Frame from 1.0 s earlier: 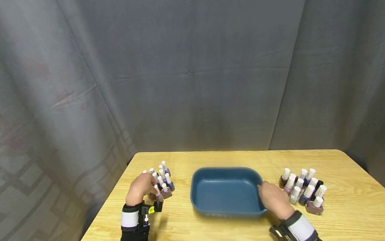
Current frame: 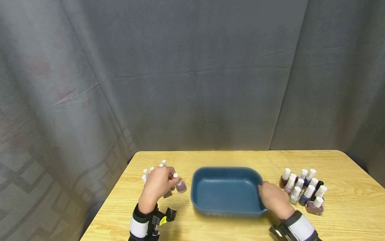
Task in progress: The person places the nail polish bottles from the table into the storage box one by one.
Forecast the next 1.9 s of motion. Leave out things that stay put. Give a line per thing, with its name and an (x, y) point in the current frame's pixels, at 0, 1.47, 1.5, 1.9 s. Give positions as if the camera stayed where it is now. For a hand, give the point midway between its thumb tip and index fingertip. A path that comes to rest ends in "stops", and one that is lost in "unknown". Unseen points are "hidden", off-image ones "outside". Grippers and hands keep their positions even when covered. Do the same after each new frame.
mauve pink nail polish bottle: (180, 184) (203, 200) stops
left hand: (176, 182) (202, 201) (202, 201) (206, 201)

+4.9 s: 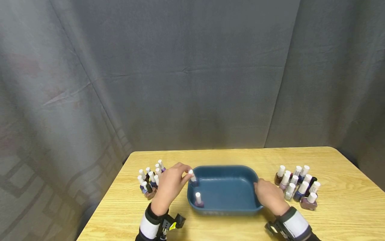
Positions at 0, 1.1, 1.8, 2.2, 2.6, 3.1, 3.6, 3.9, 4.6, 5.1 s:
indigo nail polish bottle: (194, 179) (198, 191) stops
left hand: (194, 176) (200, 191) (200, 193) (200, 193) (201, 193) (200, 194) (200, 193) (200, 192) (200, 191) (184, 179)

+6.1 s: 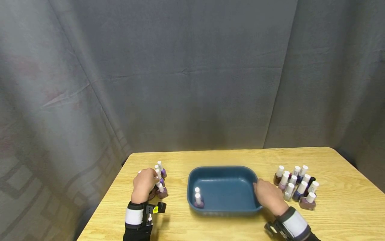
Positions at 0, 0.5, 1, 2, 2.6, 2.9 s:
dark brown nail polish bottle: hidden (159, 180) (172, 176) (197, 186) stops
left hand: (157, 181) (160, 178) (172, 172) (199, 187) (201, 187) (192, 179)

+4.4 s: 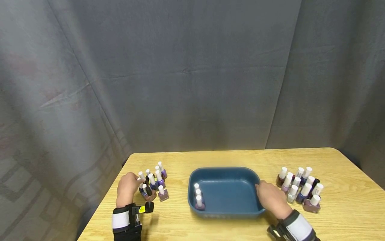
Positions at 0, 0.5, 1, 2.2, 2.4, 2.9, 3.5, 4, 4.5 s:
dark navy nail polish bottle: (141, 186) (137, 185) (132, 182) (184, 170) (190, 171) (196, 176) (196, 178) (196, 180) (197, 181)
left hand: (140, 185) (135, 185) (129, 181) (184, 168) (190, 170) (198, 177) (198, 178) (198, 180) (199, 183)

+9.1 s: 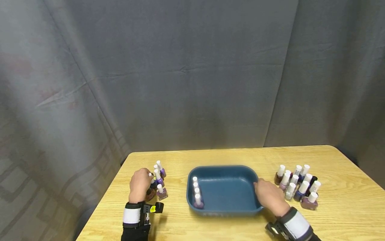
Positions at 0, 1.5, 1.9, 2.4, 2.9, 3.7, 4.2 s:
blue nail polish bottle: (153, 182) (185, 169) (192, 171) (193, 174) (194, 176) stops
left hand: (151, 180) (186, 165) (193, 169) (195, 173) (195, 176) stops

